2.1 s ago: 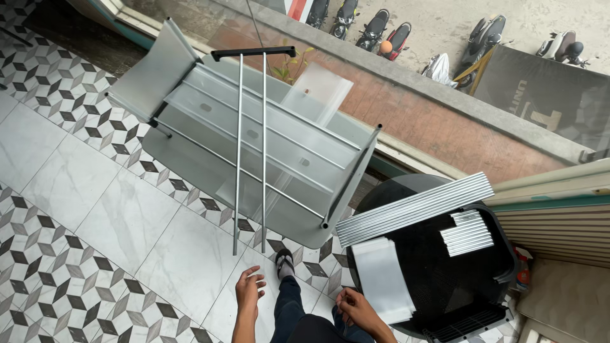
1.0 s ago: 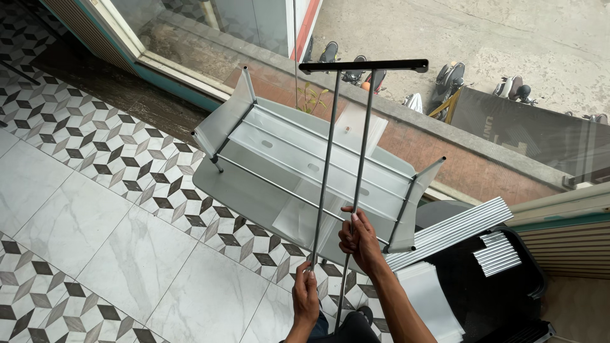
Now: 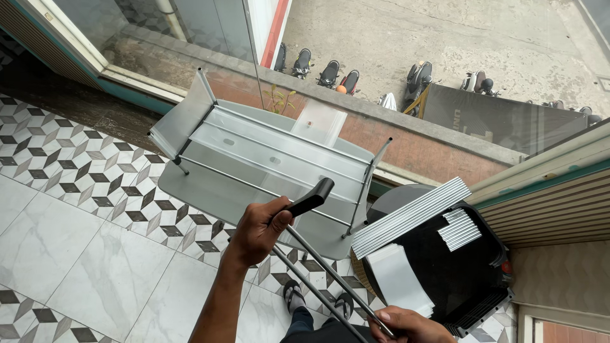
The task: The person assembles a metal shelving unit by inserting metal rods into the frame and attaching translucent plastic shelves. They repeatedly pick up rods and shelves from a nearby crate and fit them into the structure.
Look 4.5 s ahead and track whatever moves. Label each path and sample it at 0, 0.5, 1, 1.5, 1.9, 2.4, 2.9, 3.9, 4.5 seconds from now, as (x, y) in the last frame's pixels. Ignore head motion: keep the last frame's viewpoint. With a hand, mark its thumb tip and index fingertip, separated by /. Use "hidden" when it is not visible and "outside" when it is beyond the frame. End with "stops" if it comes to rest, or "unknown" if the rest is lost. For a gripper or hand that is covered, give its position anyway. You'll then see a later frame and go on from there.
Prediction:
black plastic crossbar bracket: (291, 211) (315, 240) (313, 237) (308, 245) (231, 228) (225, 224) (255, 220) (291, 200) (314, 210)
long silver metal rod: (341, 284) (356, 292) (359, 293) (364, 300) (405, 320) (375, 305) (331, 258) (335, 256) (418, 296)
long silver metal rod: (319, 296) (344, 308) (352, 311) (363, 322) (365, 301) (357, 127) (275, 129) (286, 117) (301, 127)
left hand: (291, 212)/(290, 222) (333, 226)/(326, 245) (329, 225)/(322, 244) (325, 227)/(314, 249) (234, 219)/(240, 245) (192, 209)/(220, 215) (226, 226)/(245, 219) (276, 205)/(285, 211) (327, 246)/(331, 256)
right hand: (383, 308)/(390, 337) (368, 301)/(371, 314) (371, 290)/(383, 309) (378, 301)/(396, 321) (420, 327)/outside (387, 310)/(408, 328) (331, 254)/(340, 269) (335, 246)/(337, 265) (425, 285)/(427, 302)

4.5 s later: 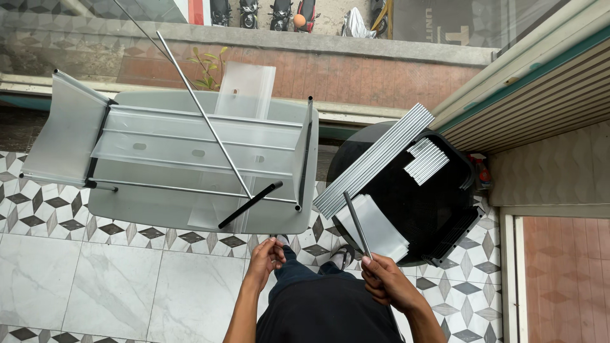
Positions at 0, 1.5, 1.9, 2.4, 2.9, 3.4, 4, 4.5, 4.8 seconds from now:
long silver metal rod: (370, 261) (385, 135) (374, 138) (373, 137) (373, 140) (373, 141) (370, 137) hidden hidden
left hand: (273, 237)/(282, 244) (350, 172)/(352, 166) (347, 169)/(348, 163) (345, 168)/(348, 158) (350, 164)/(354, 155) (349, 164)/(354, 155) (347, 169)/(350, 158) (348, 237)/(354, 228) (309, 277)/(316, 275)
right hand: (366, 256)/(372, 273) (397, 212)/(393, 211) (404, 197)/(394, 204) (404, 197)/(396, 205) (402, 196)/(395, 204) (403, 195)/(396, 203) (402, 190)/(393, 197) (381, 225)/(374, 232) (349, 263)/(347, 274)

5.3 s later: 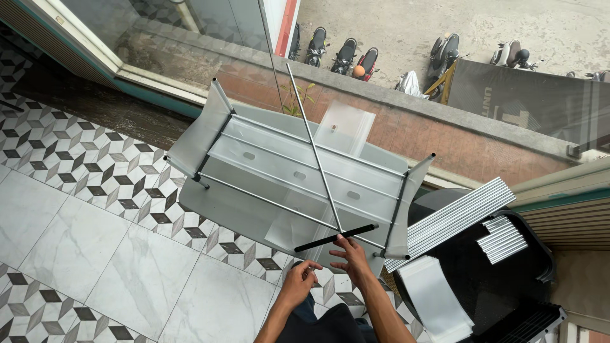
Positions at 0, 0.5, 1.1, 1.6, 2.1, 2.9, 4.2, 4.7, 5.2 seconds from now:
black plastic crossbar bracket: (335, 238) (341, 262) (387, 284) (446, 319) outside outside (526, 332) (515, 314) (516, 311)
long silver metal rod: (315, 150) (296, 157) (255, 303) outside outside outside (495, 341) (494, 341) outside
left hand: (312, 272)/(319, 269) (297, 235)/(306, 222) (356, 303)/(361, 289) outside/(413, 329) outside (503, 301)/(504, 308) (493, 325)/(488, 328) (483, 319)/(481, 324) (491, 320)/(489, 325)
right hand: (341, 238)/(338, 237) (338, 258)/(338, 256) (383, 286)/(378, 279) (438, 322)/(430, 313) outside/(520, 342) outside/(528, 342) (520, 342)/(520, 337) (511, 325)/(511, 319) (513, 324)/(512, 318)

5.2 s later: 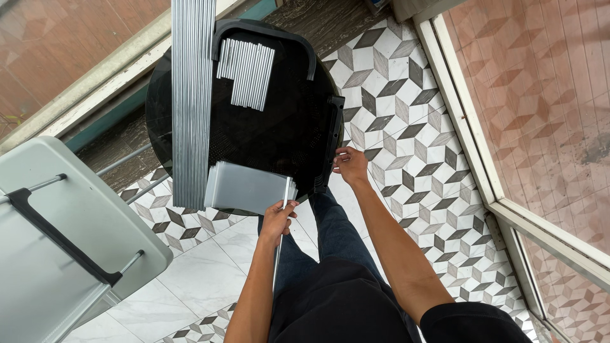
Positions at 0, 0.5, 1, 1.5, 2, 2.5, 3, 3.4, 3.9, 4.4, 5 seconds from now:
long silver metal rod: (277, 259) (279, 261) (278, 264) (263, 261) (242, 217) (190, 117) (167, 54) (181, 80) (185, 96) (182, 94) (182, 91)
left hand: (293, 203)/(298, 205) (293, 205)/(298, 206) (293, 206)/(297, 208) (279, 190)/(285, 188) (232, 235)/(238, 211) (194, 192)/(204, 179) (167, 113)/(165, 99) (177, 121)/(174, 109) (182, 121)/(176, 105) (180, 117)/(177, 99) (180, 115)/(172, 98)
right hand: (336, 161)/(335, 153) (330, 156)/(338, 154) (333, 159)/(339, 156) (298, 209)/(296, 203) (242, 238)/(245, 239) (226, 160)/(223, 155) (258, 148)/(269, 139) stops

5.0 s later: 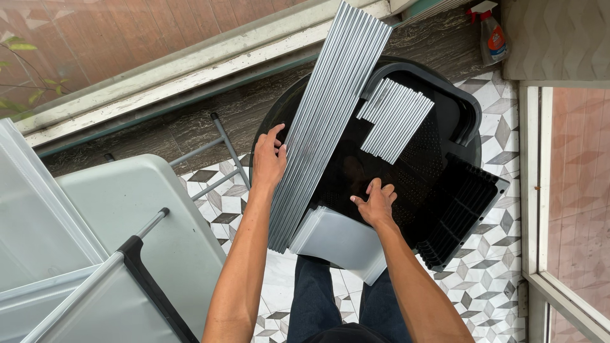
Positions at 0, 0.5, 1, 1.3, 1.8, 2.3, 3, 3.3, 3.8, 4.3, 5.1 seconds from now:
partly assembled metal rack with translucent panels: (81, 307) (81, 307) (81, 307) (81, 307) (81, 307) (81, 307) (33, 314) (16, 317) outside outside outside
left hand: (284, 148)/(281, 125) (303, 258)/(302, 239) outside outside outside outside outside outside outside outside outside
right hand: (350, 199)/(369, 192) (353, 199)/(368, 189) (383, 317)/(379, 308) outside/(370, 340) outside (165, 342)/(179, 300) (82, 271)/(135, 223) (88, 244)/(131, 223) (50, 271)/(79, 246) (73, 252)/(88, 229) (79, 239)/(78, 240)

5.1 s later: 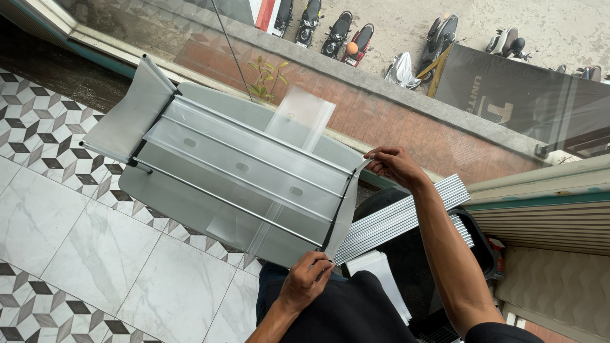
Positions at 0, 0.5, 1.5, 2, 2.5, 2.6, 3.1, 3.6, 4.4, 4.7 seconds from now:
left hand: (332, 268)/(330, 265) (329, 266)/(326, 249) (324, 265)/(323, 258) (327, 269)/(323, 262) (324, 267)/(319, 258) (320, 266)/(318, 259) (312, 268)/(309, 260) stops
right hand: (376, 154)/(367, 155) (370, 167)/(371, 156) (361, 173)/(359, 169) (361, 174)/(360, 169) (363, 175)/(362, 170) (363, 175)/(362, 170) (358, 176)/(355, 172) stops

